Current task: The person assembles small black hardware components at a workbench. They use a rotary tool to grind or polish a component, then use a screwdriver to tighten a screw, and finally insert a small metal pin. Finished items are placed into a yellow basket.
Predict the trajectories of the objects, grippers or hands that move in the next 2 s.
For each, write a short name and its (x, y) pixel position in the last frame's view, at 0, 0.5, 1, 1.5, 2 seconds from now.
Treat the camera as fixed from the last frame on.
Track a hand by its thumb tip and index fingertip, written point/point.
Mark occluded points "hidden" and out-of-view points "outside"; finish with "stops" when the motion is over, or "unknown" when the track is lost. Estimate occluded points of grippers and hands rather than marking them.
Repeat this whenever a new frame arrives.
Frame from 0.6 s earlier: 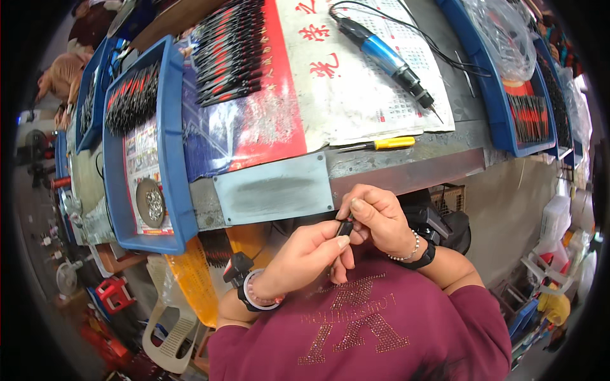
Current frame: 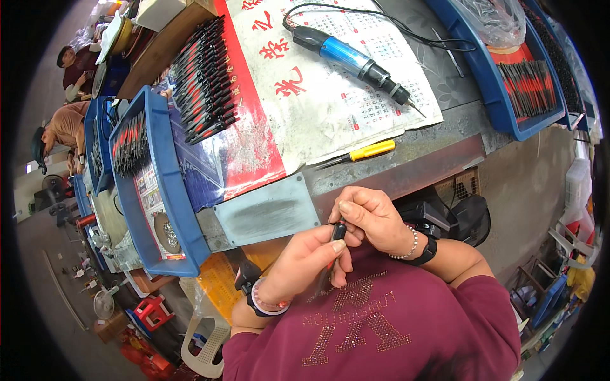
small black and red hardware component: (338, 234) (338, 237) (362, 240) (364, 235) (353, 242)
left hand: (339, 240)/(355, 245) (341, 245)/(355, 246) (361, 247)/(369, 259) (364, 239)/(375, 250) (353, 248)/(368, 253)
right hand: (342, 202)/(336, 221) (342, 210)/(338, 223) (375, 219)/(368, 230) (372, 212)/(367, 223) (360, 215)/(356, 229)

